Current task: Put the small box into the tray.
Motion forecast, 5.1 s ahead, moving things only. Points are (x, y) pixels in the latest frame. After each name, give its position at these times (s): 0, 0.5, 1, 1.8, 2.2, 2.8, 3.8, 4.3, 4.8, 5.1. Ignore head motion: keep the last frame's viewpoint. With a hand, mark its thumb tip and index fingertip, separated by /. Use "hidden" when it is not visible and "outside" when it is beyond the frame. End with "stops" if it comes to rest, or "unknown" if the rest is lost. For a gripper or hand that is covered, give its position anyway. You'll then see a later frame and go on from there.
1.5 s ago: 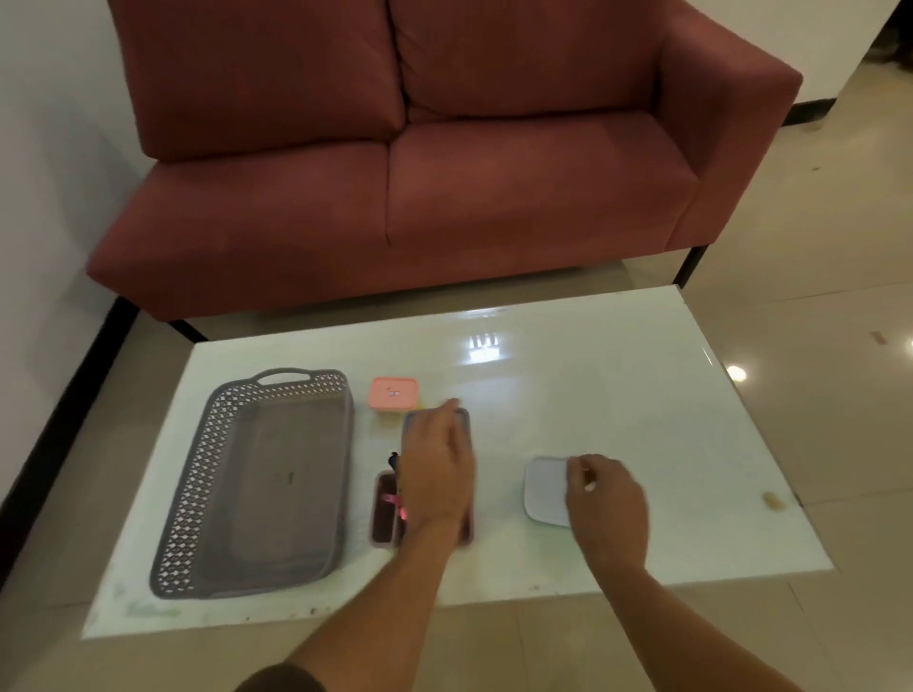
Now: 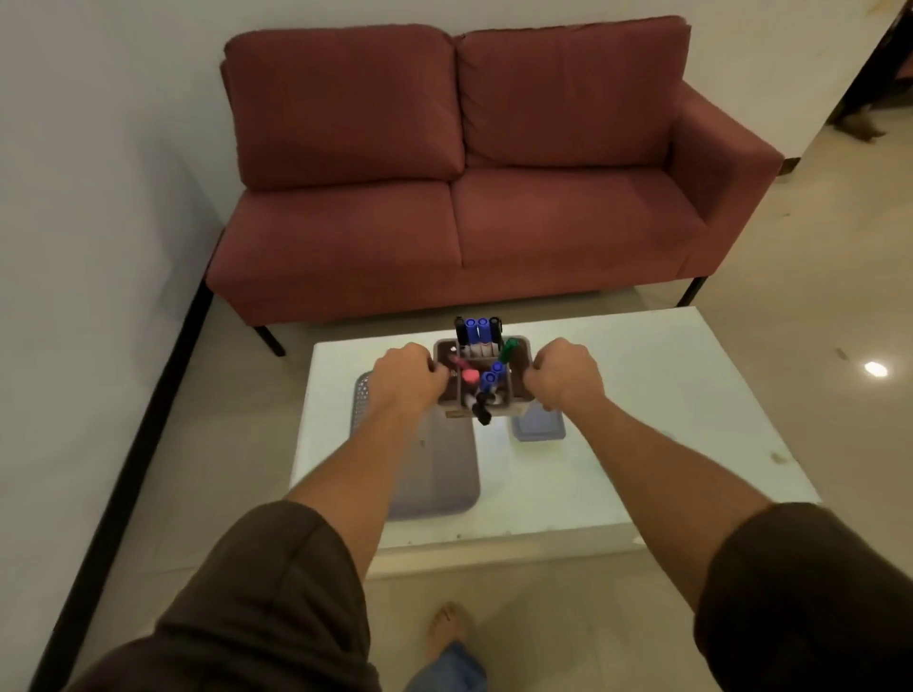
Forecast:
pink pen organizer with markers: (482, 375) (416, 410) (410, 404) (408, 389) stops
square box with dark blue-gray lid: (539, 422) (539, 422) (539, 422) (539, 422) (539, 422) (536, 415) (426, 439) (415, 450) (409, 452) (408, 443)
left hand: (441, 364)/(428, 377) (377, 404)/(369, 414) (378, 396)/(372, 406) (375, 376)/(371, 390) (476, 354)/(478, 359) (505, 397)/(503, 408) (393, 429)/(399, 434) (382, 439)/(386, 449) (371, 431)/(371, 445) (402, 387)/(405, 399)
right hand: (531, 375)/(537, 384) (456, 406)/(458, 416) (442, 404)/(442, 412) (433, 385)/(435, 392) (538, 376)/(532, 382) (568, 415)/(558, 422) (452, 419)/(452, 426) (436, 427)/(438, 433) (429, 432)/(438, 443) (508, 390)/(510, 409)

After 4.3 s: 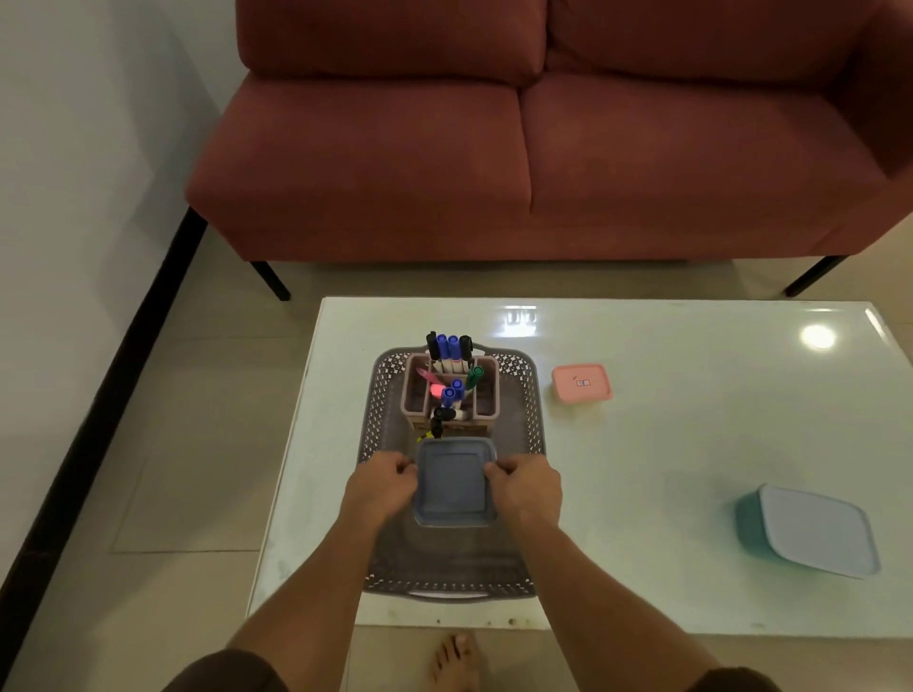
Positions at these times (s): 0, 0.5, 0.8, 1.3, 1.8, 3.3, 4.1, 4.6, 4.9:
square box with dark blue-gray lid: (455, 482) (446, 483) (440, 462) stops
teal box with pale lid: (813, 531) (813, 531) (813, 531) (811, 530) (747, 488) (454, 543) (454, 524) stops
left hand: (408, 463)/(413, 476) (393, 448)/(391, 468) (456, 408)/(458, 425) (774, 502)/(739, 501) (700, 470)/(692, 489) (402, 527)/(395, 547) (418, 455)/(417, 459) (582, 375)/(558, 364) (580, 375)/(565, 366)
right hand: (492, 457)/(494, 463) (481, 462)/(492, 477) (623, 421)/(622, 452) (886, 537)/(897, 543) (817, 489)/(798, 499) (510, 536)/(513, 548) (543, 441)/(547, 459) (606, 377)/(613, 377) (606, 395)/(602, 406)

